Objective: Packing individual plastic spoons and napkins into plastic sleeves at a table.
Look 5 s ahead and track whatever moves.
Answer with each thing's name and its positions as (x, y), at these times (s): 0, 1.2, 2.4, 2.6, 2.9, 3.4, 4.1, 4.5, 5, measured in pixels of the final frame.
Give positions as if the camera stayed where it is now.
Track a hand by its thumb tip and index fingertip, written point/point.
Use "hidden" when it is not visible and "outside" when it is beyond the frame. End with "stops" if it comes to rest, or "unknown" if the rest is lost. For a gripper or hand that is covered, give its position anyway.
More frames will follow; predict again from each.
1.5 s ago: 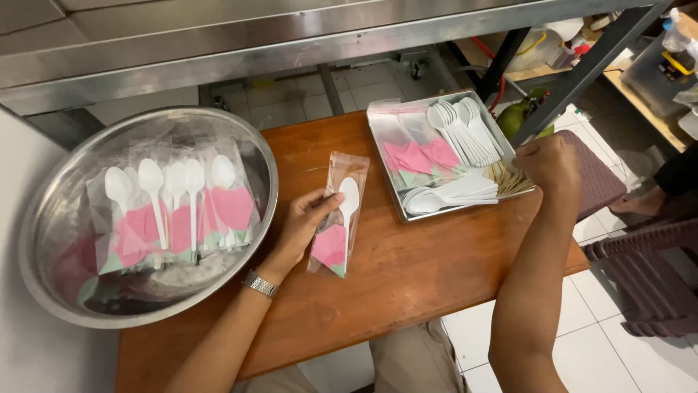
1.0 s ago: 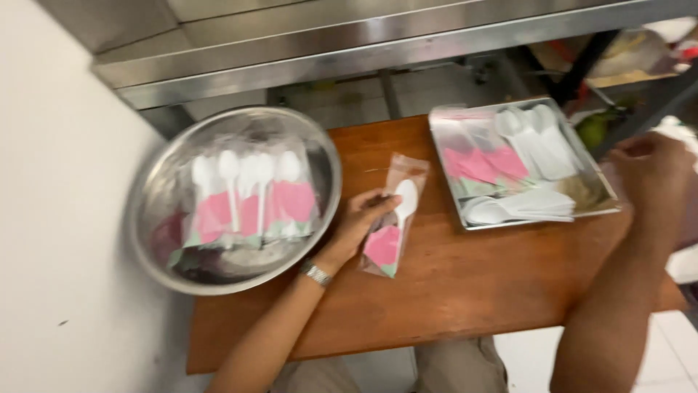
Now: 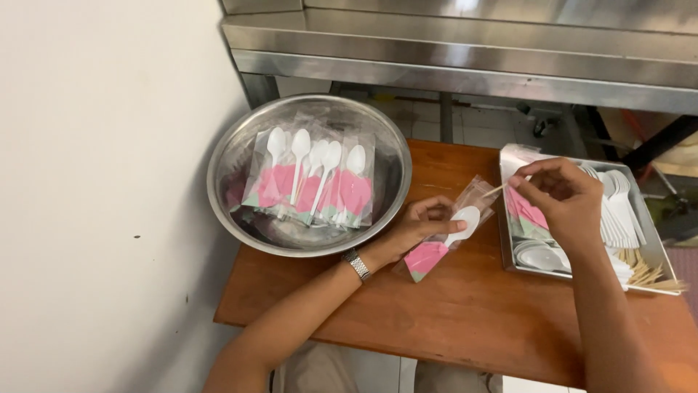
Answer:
clear sleeve with spoon and pink napkin: (450, 230) (464, 216) (452, 197) (393, 157) (369, 150) (356, 185) stops
wooden toothpick: (497, 189) (488, 205) hidden hidden hidden hidden hidden hidden hidden
left hand: (462, 227)/(455, 217) (465, 215)/(470, 204) (450, 218)/(453, 204) (398, 171)/(383, 135) (379, 160)/(360, 134) (395, 145)/(404, 136) (453, 247)/(444, 249) (449, 241)/(441, 240) (450, 238)/(444, 239)
right hand: (510, 182)/(522, 178) (495, 206)/(505, 204) (532, 174)/(508, 198) (546, 171)/(522, 195) (538, 178)/(519, 202) (536, 175)/(519, 196) (571, 175)/(573, 182) (558, 213)/(564, 205) (565, 210)/(565, 209)

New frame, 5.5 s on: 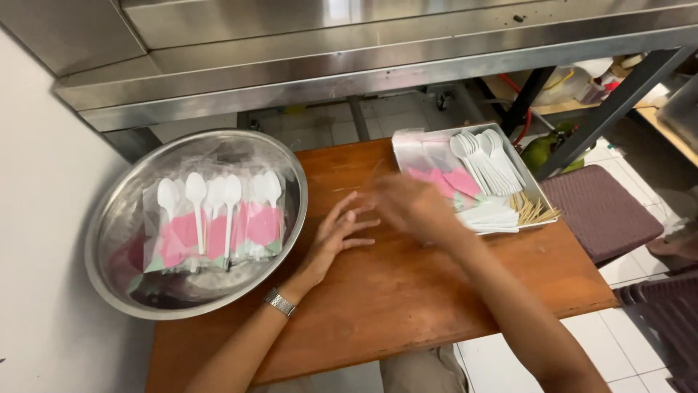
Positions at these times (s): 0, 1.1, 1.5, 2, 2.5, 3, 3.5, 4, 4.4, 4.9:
clear sleeve with pink napkin: (384, 188) (353, 231) (352, 231) (353, 233) (363, 245) (364, 246) (360, 251) (363, 249) stops
white plastic spoon: hidden (467, 223) (462, 223) (461, 223) (438, 158) (422, 169) (389, 199) (376, 216) (380, 212) (374, 226)
left hand: (354, 214)/(358, 192) (359, 210)/(360, 204) (357, 210)/(359, 203) (356, 217)/(366, 212) (372, 238)/(374, 220) (372, 232)/(377, 223) (372, 232)/(376, 224) (370, 229)/(376, 220) (373, 230)/(378, 223) (374, 226)/(376, 213)
right hand: (374, 205)/(375, 197) (458, 201)/(452, 198) (452, 224)/(452, 214) (444, 210)/(457, 214) (453, 139)/(469, 146) (435, 152)/(446, 143) (402, 173)/(408, 171) (383, 189)/(387, 186) (390, 184)/(394, 178) (380, 193)/(376, 191)

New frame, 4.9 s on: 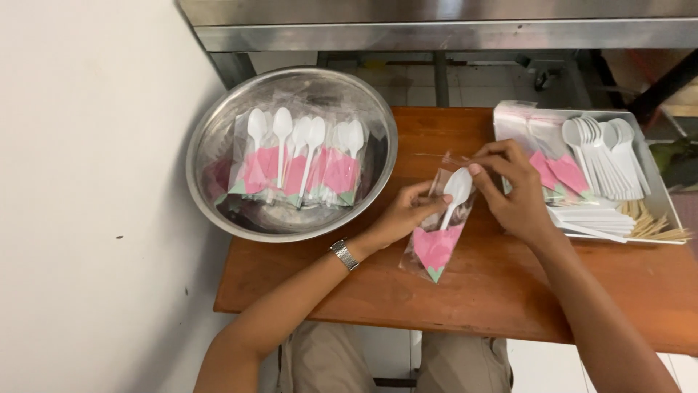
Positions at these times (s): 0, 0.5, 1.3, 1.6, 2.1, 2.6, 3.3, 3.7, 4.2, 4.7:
clear sleeve with pink napkin: (442, 221) (439, 212) (434, 211) (434, 212) (433, 210) (434, 209) (438, 195) (440, 205) stops
white plastic spoon: (454, 200) (446, 197) (441, 199) (442, 200) (442, 197) (443, 198) (444, 194) (447, 204) (447, 213) (444, 213)
wooden toothpick: hidden hidden hidden hidden (676, 231) outside (482, 140) (484, 169) (471, 185) (467, 212)
left hand: (453, 200)/(457, 187) (445, 192)/(448, 181) (442, 189)/(426, 199) (441, 188)/(426, 200) (440, 187)/(428, 197) (437, 188)/(431, 196) (436, 179)/(442, 171) (446, 190)/(450, 182) (454, 191)/(459, 184) (448, 196)/(460, 187)
right hand: (472, 166)/(467, 164) (503, 147)/(500, 131) (673, 195)/(682, 207) (687, 222)/outside outside/(697, 239) outside (501, 119)/(504, 128) (499, 148)/(500, 152) (474, 181)/(477, 178) (476, 208)/(475, 193)

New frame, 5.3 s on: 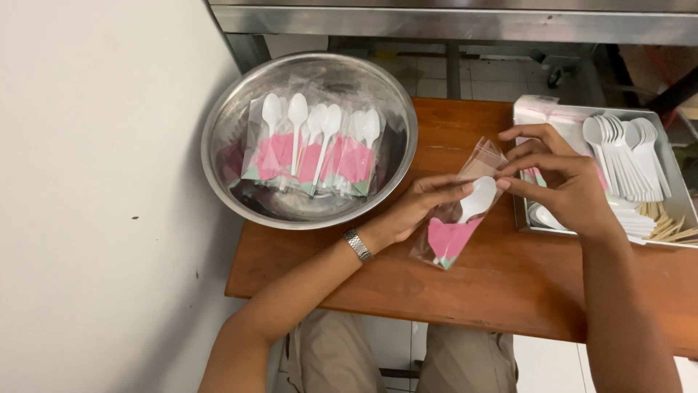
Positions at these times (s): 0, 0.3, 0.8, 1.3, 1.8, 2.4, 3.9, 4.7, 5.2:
clear sleeve with pink napkin: (462, 206) (469, 208) (469, 210) (482, 195) (476, 202) (314, 110) (263, 128) stops
white plastic spoon: (470, 210) (472, 210) (474, 211) (483, 199) (478, 199) (320, 92) (269, 119) stops
wooden toothpick: (496, 188) (504, 175) (502, 180) hidden hidden hidden hidden hidden hidden
clear sleeve with pink napkin: hidden hidden hidden hidden hidden hidden (566, 157) (571, 149) (461, 182)
left hand: (469, 191)/(481, 181) (470, 193)/(480, 188) (475, 194)/(483, 184) (477, 197)/(483, 164) (479, 208)/(479, 189) (327, 95)/(323, 64) (472, 206)/(477, 195) (474, 194)/(484, 184) (459, 162)/(472, 175)
right hand: (501, 185)/(500, 177) (515, 168)/(516, 166) (510, 176)/(494, 179) (502, 168)/(509, 149) (497, 169)/(502, 173) (551, 126)/(522, 144) (564, 164)/(573, 151) (583, 129)/(589, 133) (478, 162)/(476, 150)

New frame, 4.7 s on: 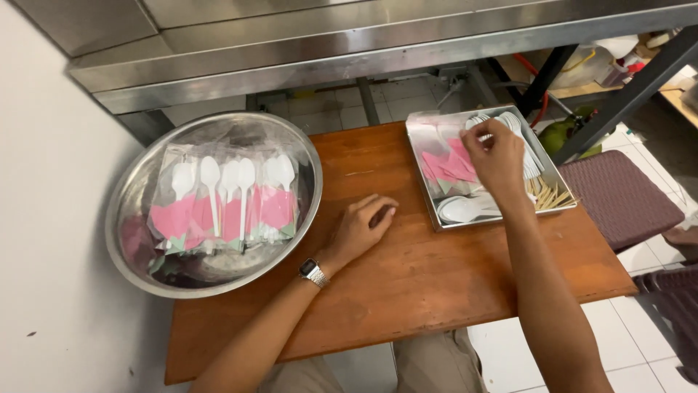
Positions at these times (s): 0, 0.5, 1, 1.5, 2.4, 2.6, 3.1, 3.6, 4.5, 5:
clear sleeve with pink napkin: (460, 153) (377, 205) (380, 217) (379, 220) (379, 217) (380, 218) (381, 221) (381, 220) (390, 229) (393, 231)
white plastic spoon: hidden hidden hidden hidden (476, 210) (476, 210) (478, 212) (485, 183) (433, 164) (419, 178)
left hand: (392, 212)/(398, 202) (370, 188)/(386, 195) (389, 192)/(386, 183) (389, 193)/(385, 186) (386, 189)/(384, 187) (388, 189)/(385, 189) (388, 191)/(385, 191) (384, 197)/(385, 195) (401, 209)/(404, 201) (406, 205)/(403, 199)
right hand: (463, 135)/(469, 137) (385, 184)/(380, 174) (389, 179)/(394, 158) (386, 191)/(386, 178) (505, 142)/(508, 138) (489, 151)/(497, 145) (466, 220)/(464, 201) (471, 177)/(473, 179) (440, 146)/(453, 130) (422, 160)/(430, 142)

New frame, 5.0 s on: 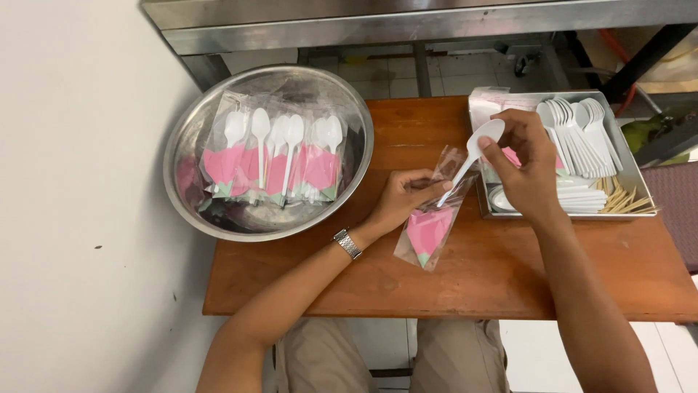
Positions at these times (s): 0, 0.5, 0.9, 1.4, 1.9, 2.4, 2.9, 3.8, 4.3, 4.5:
clear sleeve with pink napkin: (435, 211) (434, 211) (435, 213) (431, 214) (427, 214) (432, 212) (442, 196) (448, 216) (432, 201) (428, 197)
white plastic spoon: (472, 159) (472, 162) (471, 165) (465, 173) (457, 181) (468, 166) (470, 160) (447, 189) (423, 194) (419, 191)
left hand: (454, 185)/(452, 179) (455, 186)/(453, 180) (450, 189)/(451, 184) (448, 185)/(448, 180) (449, 184)/(448, 182) (444, 185)/(445, 177) (442, 181)/(450, 158) (456, 201)/(453, 189) (442, 185)/(435, 168) (433, 182)/(430, 165)
right hand: (481, 140)/(495, 120) (481, 141)/(490, 119) (479, 147)/(483, 116) (478, 146)/(475, 126) (467, 150)/(469, 137) (493, 130)/(498, 126) (502, 127)/(514, 126) (452, 152)/(463, 148) (517, 122)/(511, 124) (628, 142)/(645, 151)

